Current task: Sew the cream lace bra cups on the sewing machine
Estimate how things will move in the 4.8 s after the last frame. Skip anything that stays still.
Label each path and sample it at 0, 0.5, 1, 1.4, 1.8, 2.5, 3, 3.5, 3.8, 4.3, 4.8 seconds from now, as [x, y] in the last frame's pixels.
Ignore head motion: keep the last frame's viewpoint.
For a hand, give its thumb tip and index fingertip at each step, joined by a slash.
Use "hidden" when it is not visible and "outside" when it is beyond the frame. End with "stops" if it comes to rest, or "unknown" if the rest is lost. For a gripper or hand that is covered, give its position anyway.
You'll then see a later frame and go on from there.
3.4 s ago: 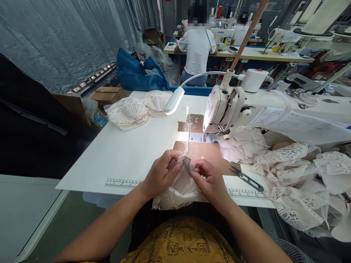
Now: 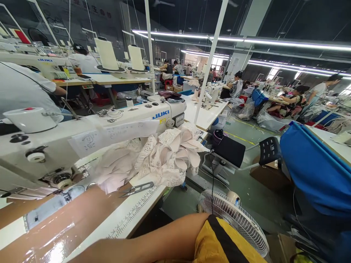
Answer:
cream lace bra cup: hidden hidden outside outside outside hidden outside outside outside outside [19, 255]

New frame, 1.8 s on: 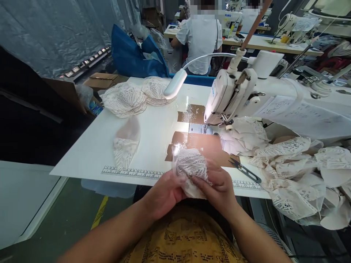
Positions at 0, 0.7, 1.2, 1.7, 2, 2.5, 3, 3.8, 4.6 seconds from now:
cream lace bra cup: [191, 172] [177, 184] [176, 175] [178, 170] [188, 164] [181, 116] [193, 140] [191, 129] [177, 130]
left hand: [186, 178]/[193, 167] [172, 193]/[178, 161] [179, 175]/[182, 168] [184, 160]/[185, 165] [191, 160]/[190, 164] [180, 123]/[177, 131] [204, 142]/[201, 146] [202, 133]/[205, 133] [191, 135]/[189, 128]
right hand: [195, 178]/[191, 182] [185, 189]/[181, 192] [184, 171]/[183, 175] [188, 160]/[187, 158] [192, 155]/[195, 162] [218, 145]/[215, 147] [212, 148]/[205, 150] [212, 143]/[202, 136] [211, 144]/[203, 138]

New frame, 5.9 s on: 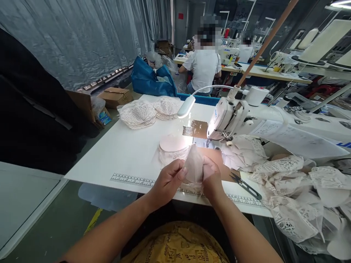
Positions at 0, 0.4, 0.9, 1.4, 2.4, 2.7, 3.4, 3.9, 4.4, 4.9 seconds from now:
cream lace bra cup: [194, 168] [197, 165] [201, 171] hidden hidden hidden hidden hidden hidden hidden
cream lace bra cup: [173, 148] [173, 148] [173, 148] [143, 148] stops
cream lace bra cup: hidden hidden hidden hidden [200, 190] [197, 184] [196, 173] [196, 181] [197, 184] [197, 186]
left hand: [186, 169]/[183, 180] [191, 175]/[190, 182] [194, 165]/[192, 171] [161, 167]/[159, 149] [186, 183]/[191, 170] [185, 175]/[189, 173] [182, 185]/[177, 190] [193, 184]/[191, 184] [198, 172]/[196, 177] [202, 164]/[196, 171]
right hand: [198, 165]/[198, 168] [205, 164]/[202, 147] [207, 163]/[204, 169] unknown

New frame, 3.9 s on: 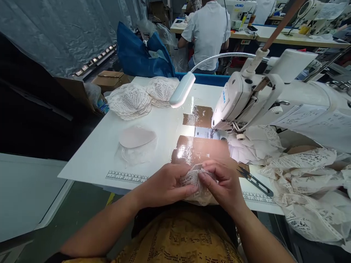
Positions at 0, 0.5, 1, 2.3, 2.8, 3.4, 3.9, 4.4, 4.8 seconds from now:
cream lace bra cup: [197, 185] [199, 188] [199, 191] [198, 137] [197, 134] [195, 135] [201, 158] [198, 154] [199, 147]
left hand: [195, 188]/[192, 186] [200, 174]/[198, 179] [205, 165]/[198, 173] [210, 143]/[211, 141] [208, 139]/[212, 135] [195, 145]/[205, 146] [208, 149]/[213, 147] [204, 147]/[210, 138] [200, 143]/[208, 142]
right hand: [201, 175]/[201, 179] [203, 172]/[206, 176] [210, 165]/[208, 168] [219, 147]/[211, 141] [221, 149]/[210, 140] [222, 150]/[211, 144] stops

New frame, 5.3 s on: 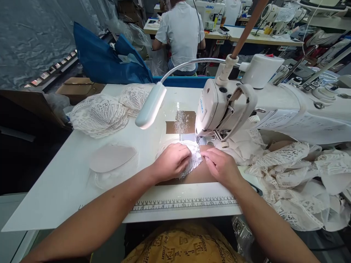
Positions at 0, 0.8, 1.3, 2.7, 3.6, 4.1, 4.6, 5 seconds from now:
cream lace bra cup: [184, 159] [183, 155] [183, 157] [184, 151] [179, 141] [181, 152] [182, 157] [182, 155]
left hand: [189, 158]/[188, 162] [190, 163]/[200, 161] [188, 157]/[197, 148] [186, 153]/[196, 145] [184, 145]/[196, 142] [187, 148]/[187, 146] [192, 153]/[196, 152] [194, 154]/[197, 147]
right hand: [209, 159]/[200, 156] [213, 169]/[200, 166] [212, 166]/[200, 164] [209, 161]/[199, 158] [208, 155]/[197, 147] stops

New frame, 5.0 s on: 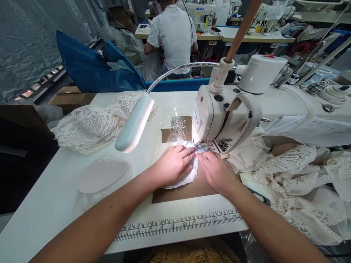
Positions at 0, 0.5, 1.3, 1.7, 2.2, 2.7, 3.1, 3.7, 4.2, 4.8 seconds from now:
cream lace bra cup: [181, 166] [181, 157] [178, 150] [179, 149] stops
left hand: [193, 164]/[196, 156] [192, 162]/[197, 156] [191, 165]/[194, 156] [190, 166]/[193, 163] [188, 165]/[197, 160] [192, 167]/[198, 159] [192, 165]/[196, 159] [192, 165]/[197, 162] [192, 161]/[196, 154] [190, 163]/[196, 159]

